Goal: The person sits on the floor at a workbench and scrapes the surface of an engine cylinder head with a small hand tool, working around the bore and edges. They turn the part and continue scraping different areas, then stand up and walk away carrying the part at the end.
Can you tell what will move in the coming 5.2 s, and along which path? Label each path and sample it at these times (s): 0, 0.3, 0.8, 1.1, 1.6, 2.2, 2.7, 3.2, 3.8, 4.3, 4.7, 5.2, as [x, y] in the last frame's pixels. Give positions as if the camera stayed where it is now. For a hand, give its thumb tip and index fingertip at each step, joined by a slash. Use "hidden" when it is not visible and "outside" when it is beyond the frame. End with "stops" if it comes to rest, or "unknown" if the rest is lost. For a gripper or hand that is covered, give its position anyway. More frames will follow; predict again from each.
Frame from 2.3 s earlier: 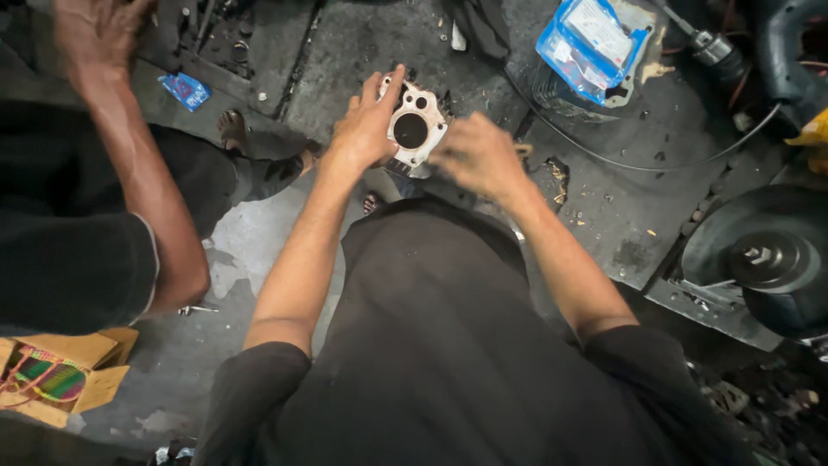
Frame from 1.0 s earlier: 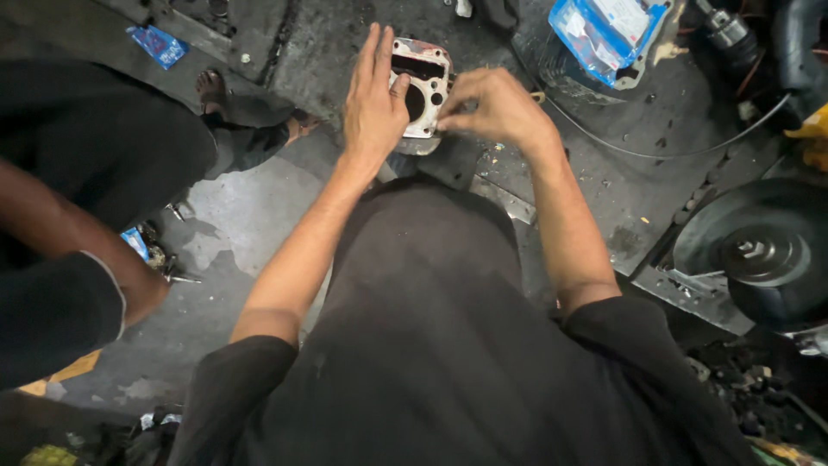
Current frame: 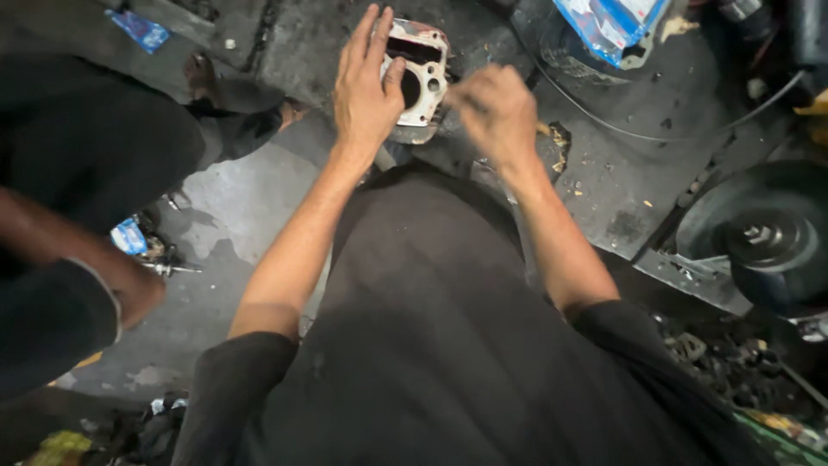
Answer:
small scraper with yellowish handle: [453, 100] [446, 117] [463, 89] [465, 95] [463, 96] [496, 121] [489, 130] [493, 124] [485, 135] [498, 104] [476, 139] [503, 108]
left hand: [399, 60]/[387, 9] [400, 63]/[387, 10] [401, 63]/[387, 10] [402, 63]/[388, 9] [402, 61]/[387, 10] [396, 62]/[381, 12] [399, 60]/[384, 11] [401, 61]/[386, 9] [401, 59]/[386, 7] [400, 53]/[389, 4] [404, 41]/[411, 6] [407, 42]/[418, 10]

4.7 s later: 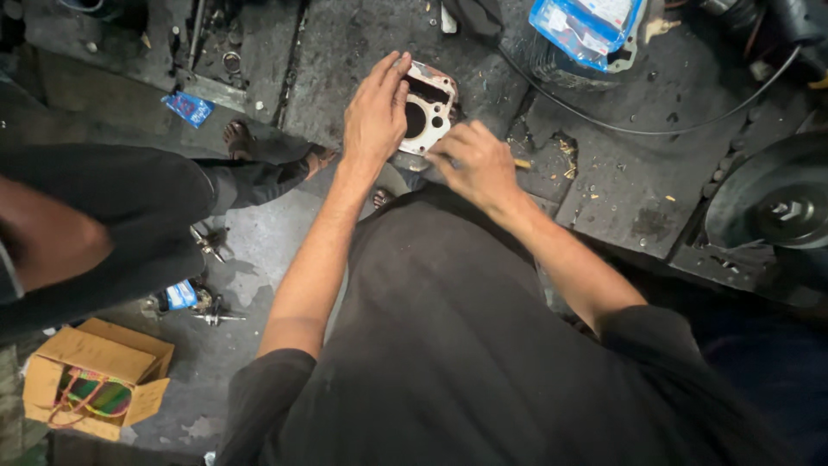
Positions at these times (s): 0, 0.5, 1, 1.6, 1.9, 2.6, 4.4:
small scraper with yellowish handle: [479, 159] [500, 128] [501, 127] [502, 119] [496, 133] [500, 148] [499, 161]
left hand: [403, 84]/[406, 54] [405, 84]/[412, 56] [406, 89]/[416, 59] [406, 100]/[409, 81] [389, 86]/[376, 63] [418, 89]/[411, 74] [419, 83]/[411, 75]
right hand: [443, 142]/[449, 135] [457, 125]/[462, 118] [462, 122]/[467, 110] [467, 127]/[473, 114] [463, 138]/[468, 125] [463, 144]/[467, 134] [463, 145]/[467, 139]

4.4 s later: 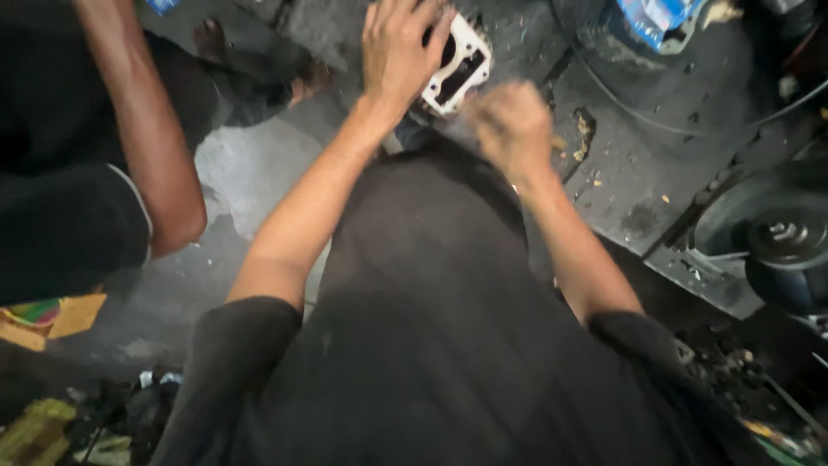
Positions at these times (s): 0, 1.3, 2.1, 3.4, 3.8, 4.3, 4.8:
small scraper with yellowish handle: [515, 127] [529, 96] [506, 52] [517, 119] [521, 103] [500, 132] [521, 115]
left hand: [450, 16]/[443, 4] [447, 12]/outside [449, 13]/outside [445, 15]/outside [442, 14]/outside stops
right hand: [481, 101]/[488, 94] [478, 91]/[486, 86] [473, 73]/[476, 64] [475, 104]/[482, 96] [479, 99]/[488, 93] [462, 124]/[466, 119] [477, 106]/[477, 100]

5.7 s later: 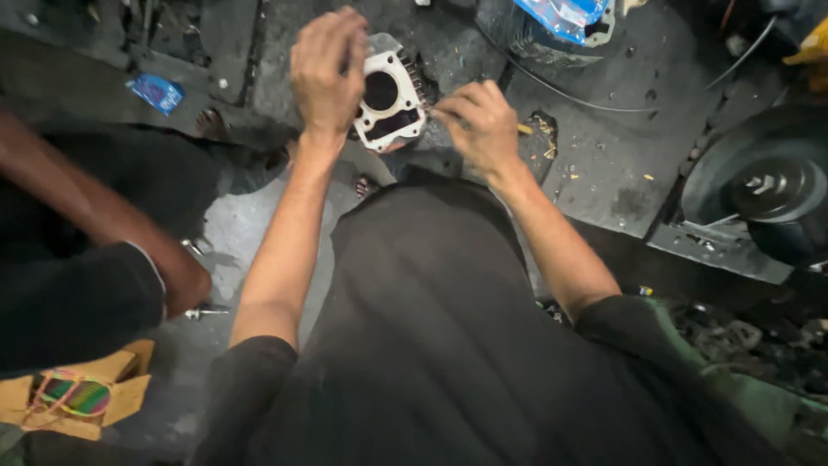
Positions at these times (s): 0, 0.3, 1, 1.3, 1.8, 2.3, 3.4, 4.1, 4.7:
small scraper with yellowish handle: [479, 119] [477, 124] [463, 130] [468, 117] [473, 119] [461, 146] [463, 143] [476, 118] [479, 106]
left hand: [360, 38]/[356, 22] [359, 61]/[361, 44] [379, 55]/[379, 38] stops
right hand: [434, 122]/[435, 117] [435, 128]/[438, 119] [421, 126]/[423, 120] [447, 106]/[451, 98] [429, 124]/[434, 119] [423, 139]/[428, 133] [430, 133]/[431, 125] [428, 123]/[434, 117] [427, 120]/[432, 114]

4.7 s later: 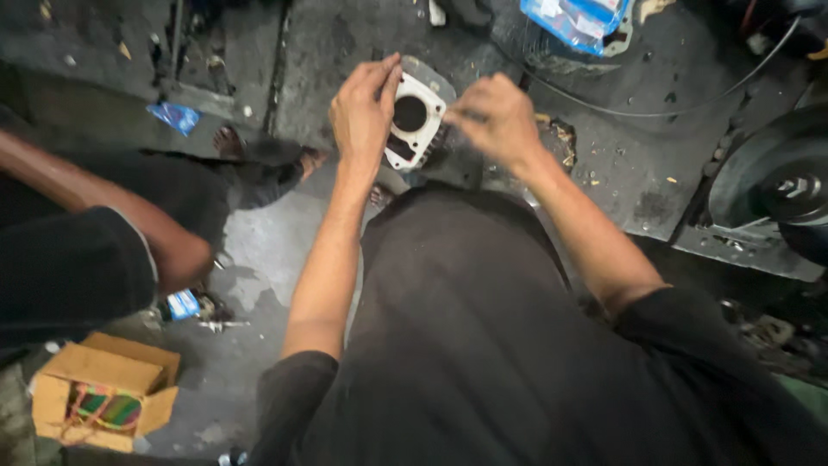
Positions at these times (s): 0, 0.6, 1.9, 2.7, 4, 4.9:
small scraper with yellowish handle: [495, 118] [498, 111] [494, 108] [487, 133] [478, 158] [475, 138]
left hand: [397, 70]/[396, 58] [398, 70]/[395, 58] [384, 99]/[371, 76] [389, 91]/[390, 73] [392, 96]/[396, 83] [370, 86]/[364, 59]
right hand: [443, 134]/[448, 128] [448, 121]/[452, 106] [444, 125]/[446, 107] [439, 133]/[444, 119] [438, 147]/[442, 137] [427, 153]/[434, 143]

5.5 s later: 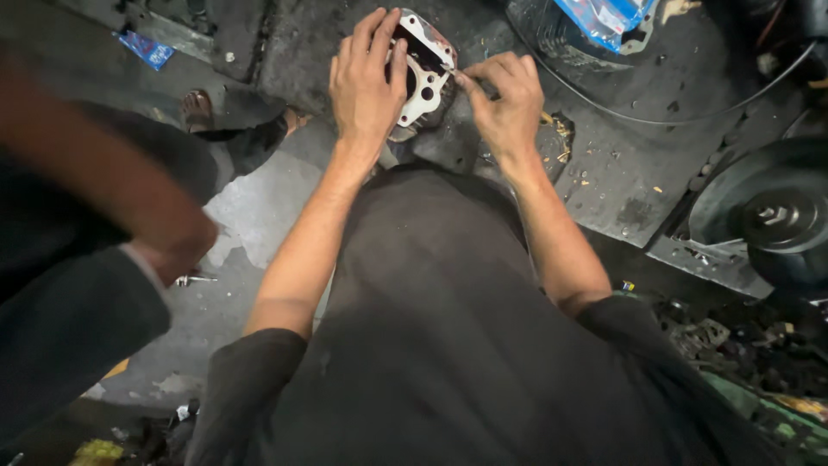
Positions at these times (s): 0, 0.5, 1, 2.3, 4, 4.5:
metal engine cylinder block: [418, 74] [421, 75] [417, 75] [382, 60] [399, 99] [398, 93]
small scraper with yellowish handle: [498, 95] [500, 95] [499, 104] [462, 97] [476, 94] [464, 122]
left hand: [403, 46]/[396, 12] [402, 49]/[395, 15] [399, 49]/[392, 16] [381, 23]/outside [404, 65]/[403, 38] [404, 65]/[403, 37]
right hand: [451, 94]/[457, 88] [452, 92]/[462, 90] [452, 95]/[458, 89] [419, 99]/[424, 86] [421, 107]/[431, 102] [415, 116]/[421, 108]

